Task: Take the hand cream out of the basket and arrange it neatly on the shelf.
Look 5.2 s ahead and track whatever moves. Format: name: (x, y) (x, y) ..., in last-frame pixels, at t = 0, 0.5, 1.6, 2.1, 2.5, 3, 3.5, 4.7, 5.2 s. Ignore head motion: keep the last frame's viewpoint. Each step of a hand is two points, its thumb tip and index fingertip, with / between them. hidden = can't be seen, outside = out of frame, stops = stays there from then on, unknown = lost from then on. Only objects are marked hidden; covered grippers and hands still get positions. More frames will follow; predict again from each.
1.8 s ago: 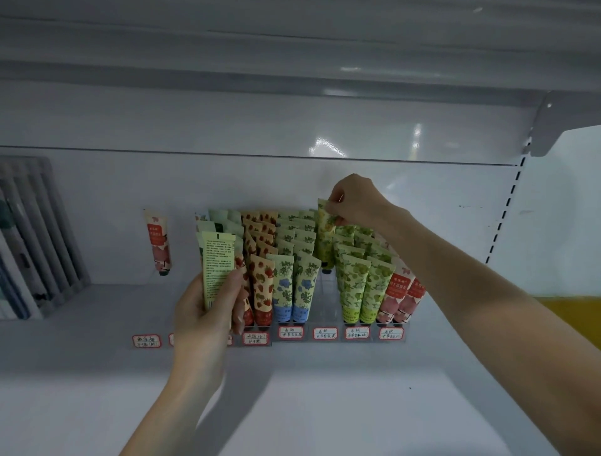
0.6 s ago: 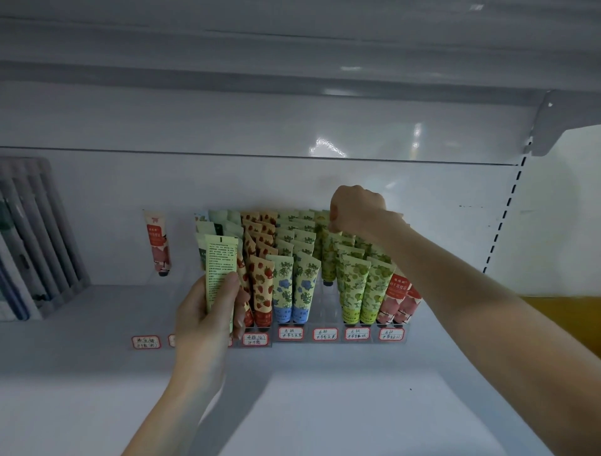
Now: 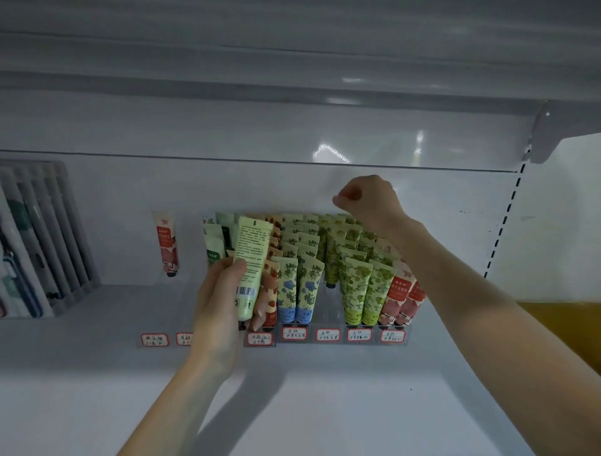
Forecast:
yellow-green patterned hand cream tube: (250, 268) (300, 247) (328, 236) (325, 249) (325, 250) (324, 248) (323, 253) hidden hidden
left hand: (246, 258)/(262, 257) (307, 248)/(305, 227) (348, 414)/(327, 374) (342, 420)/(328, 371) (341, 421)/(329, 369) (340, 419)/(328, 370) (337, 419)/(328, 373) outside outside
right hand: (335, 200)/(341, 205) (314, 197)/(308, 207) (345, 212)/(339, 211) (337, 224)/(334, 225) (332, 226)/(328, 218) (330, 222)/(331, 222) (332, 218)/(329, 220) (282, 364)/(276, 360) outside

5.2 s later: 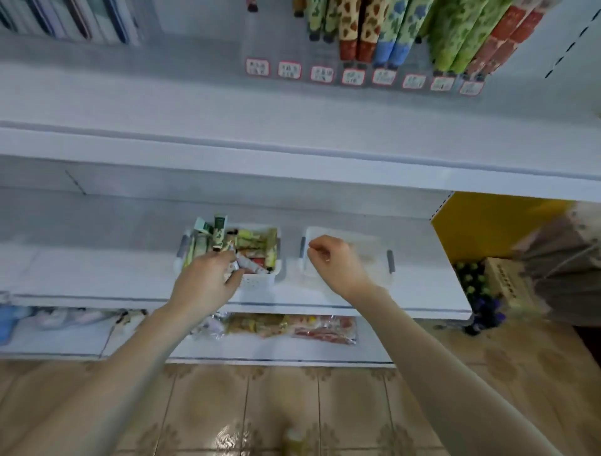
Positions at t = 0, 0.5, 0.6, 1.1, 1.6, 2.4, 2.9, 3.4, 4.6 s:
blue and orange hand cream tube: (250, 264) (250, 264) (250, 264) (245, 261) (249, 244) (253, 241) (261, 247) (313, 97) outside
yellow-green patterned hand cream tube: hidden hidden hidden hidden hidden (214, 247) (165, 256) (236, 155) outside
green floral hand cream tube with dark label: hidden hidden hidden hidden (208, 242) (200, 245) (136, 248) (202, 136) outside
left hand: (244, 263)/(236, 258) (217, 259)/(198, 247) (220, 259)/(198, 248) (219, 261)/(196, 246) (213, 260)/(198, 246) (222, 253)/(217, 242) (191, 263)/(174, 234) (268, 172)/(235, 121) outside
right hand: (314, 248)/(312, 252) (263, 253)/(266, 261) (261, 256)/(262, 260) (255, 267)/(256, 268) (253, 257)/(258, 253) (251, 250)/(254, 236) (249, 255)/(257, 239) (267, 83)/(306, 99) outside

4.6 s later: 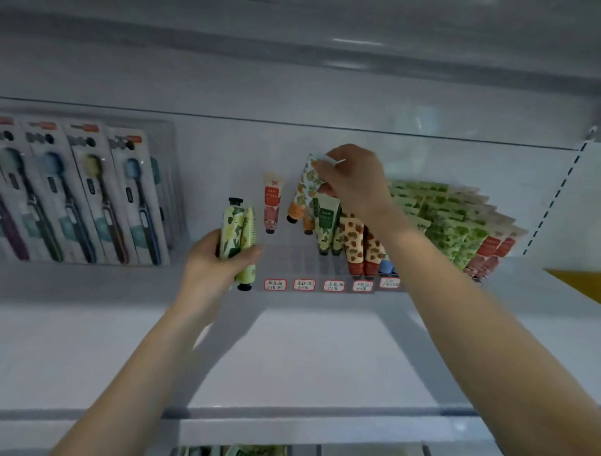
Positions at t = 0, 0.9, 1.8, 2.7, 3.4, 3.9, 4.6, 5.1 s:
blue and orange hand cream tube: (304, 189) (295, 193) (295, 204) (295, 203) stops
yellow-green patterned hand cream tube: (247, 248) (237, 239) (240, 245) (248, 246) (270, 225) (281, 224) (405, 238) (458, 232)
green floral hand cream tube with dark label: (232, 235) (219, 237) (222, 242) (229, 245) (238, 235) (245, 238) (315, 261) (384, 269)
left hand: (260, 249)/(251, 240) (242, 238)/(241, 229) (245, 244)/(243, 232) (250, 245)/(250, 236) (259, 229)/(268, 223) (283, 252)/(259, 241) (329, 238)/(321, 261) (392, 250)/(394, 251)
right hand: (319, 161)/(321, 160) (296, 169)/(299, 167) (291, 179)/(297, 178) (298, 177)/(300, 175) (273, 189)/(273, 192) (289, 199)/(285, 200) (406, 200)/(403, 203) (472, 194)/(468, 203)

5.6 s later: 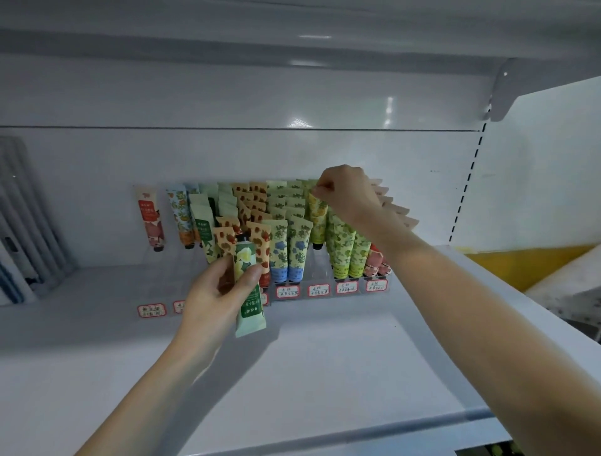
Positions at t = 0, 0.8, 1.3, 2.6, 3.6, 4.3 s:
yellow-green patterned hand cream tube: (317, 214) (321, 227) (320, 228) hidden hidden hidden
green floral hand cream tube with dark label: (247, 286) (245, 288) (242, 284) (215, 241) (211, 219) (219, 235)
left hand: (256, 264)/(259, 261) (252, 268)/(253, 265) (246, 262)/(248, 262) (193, 236)/(188, 215) (174, 357)/(167, 360) (173, 358)/(181, 349)
right hand: (318, 184)/(321, 191) (333, 191)/(329, 195) (325, 193)/(324, 197) (236, 234)/(236, 251) (200, 184)/(219, 196) (230, 210)/(227, 208)

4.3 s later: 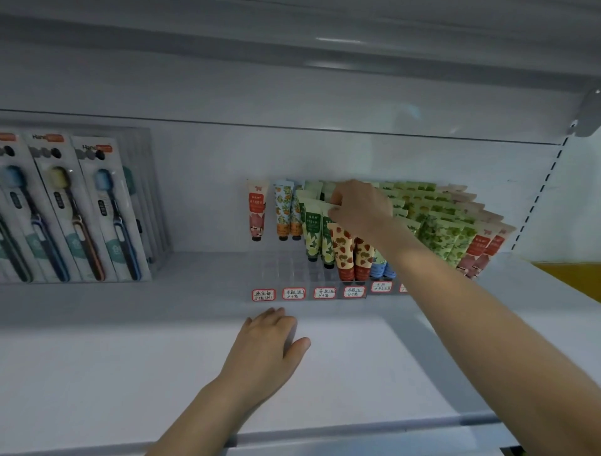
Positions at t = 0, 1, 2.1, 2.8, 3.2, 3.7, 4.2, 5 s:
left hand: (309, 338)/(294, 332) (308, 330)/(294, 328) (316, 338)/(300, 351) outside outside outside outside/(203, 451) outside
right hand: (341, 207)/(334, 204) (348, 202)/(338, 199) (328, 213)/(327, 223) outside outside outside outside outside

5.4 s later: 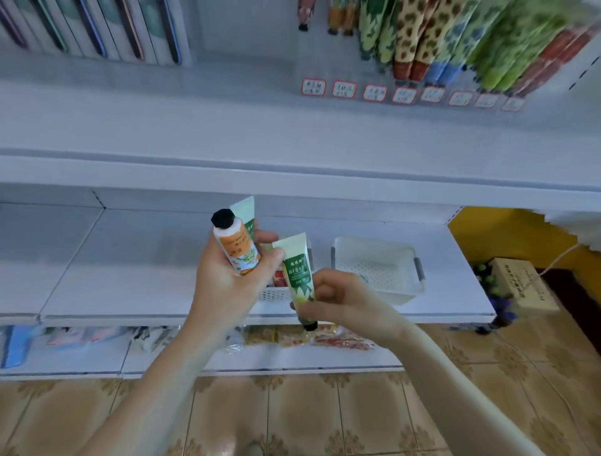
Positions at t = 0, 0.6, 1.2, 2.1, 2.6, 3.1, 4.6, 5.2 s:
green floral hand cream tube with dark label: (300, 279) (347, 167) (409, 27) outside (381, 10) (382, 10) (385, 1) hidden
green floral hand cream tube with dark label: (245, 221) (338, 8) (305, 3) outside outside outside outside outside
blue and orange hand cream tube: (239, 245) (304, 72) outside (297, 20) (304, 17) (309, 18) (348, 0) (338, 12)
left hand: (281, 252)/(267, 234) (356, 106)/(338, 77) (374, 11)/outside (314, 10)/(299, 4) (318, 11)/outside (322, 15)/outside (351, 4)/(332, 2) outside
right hand: (294, 312)/(293, 297) (333, 175)/(334, 150) outside outside outside outside outside outside

